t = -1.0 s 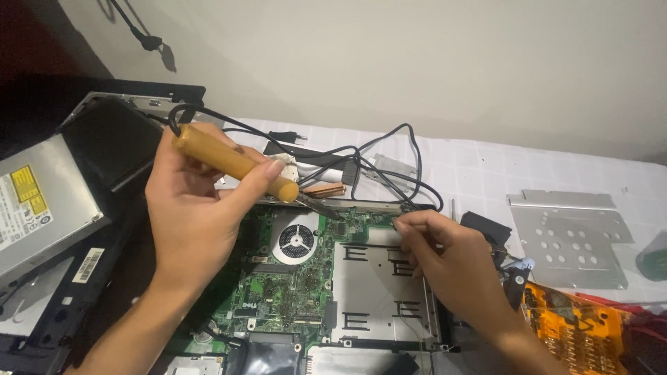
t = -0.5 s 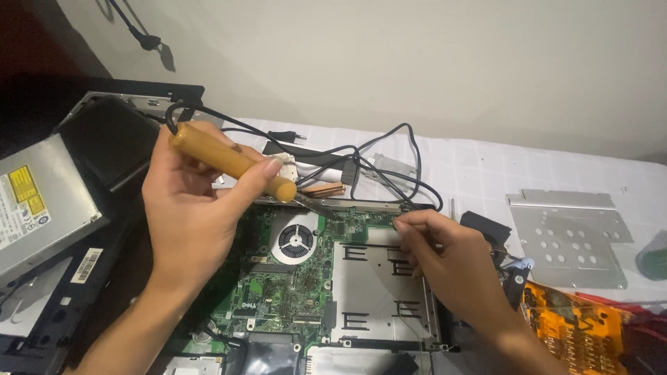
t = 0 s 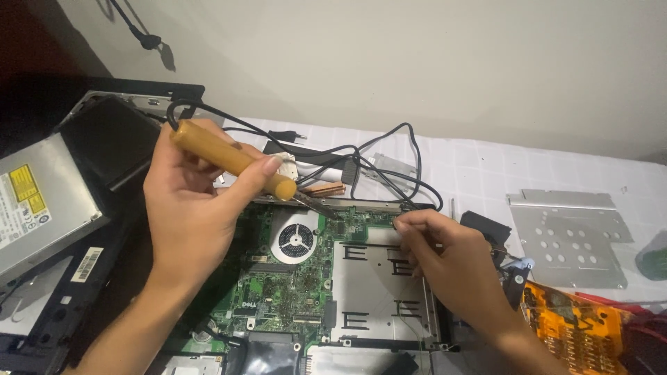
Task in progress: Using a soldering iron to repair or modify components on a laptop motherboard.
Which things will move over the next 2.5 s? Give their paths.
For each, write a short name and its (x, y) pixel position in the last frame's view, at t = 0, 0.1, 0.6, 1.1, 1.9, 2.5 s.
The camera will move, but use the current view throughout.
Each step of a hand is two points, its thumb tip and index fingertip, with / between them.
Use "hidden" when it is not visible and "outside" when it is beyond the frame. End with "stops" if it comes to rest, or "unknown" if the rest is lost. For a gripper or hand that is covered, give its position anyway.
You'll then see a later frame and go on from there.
left hand: (275, 163)/(228, 144) (273, 162)/(226, 140) (259, 151)/(218, 144) (258, 150)/(220, 141) (259, 151)/(221, 136) (253, 148)/(225, 135)

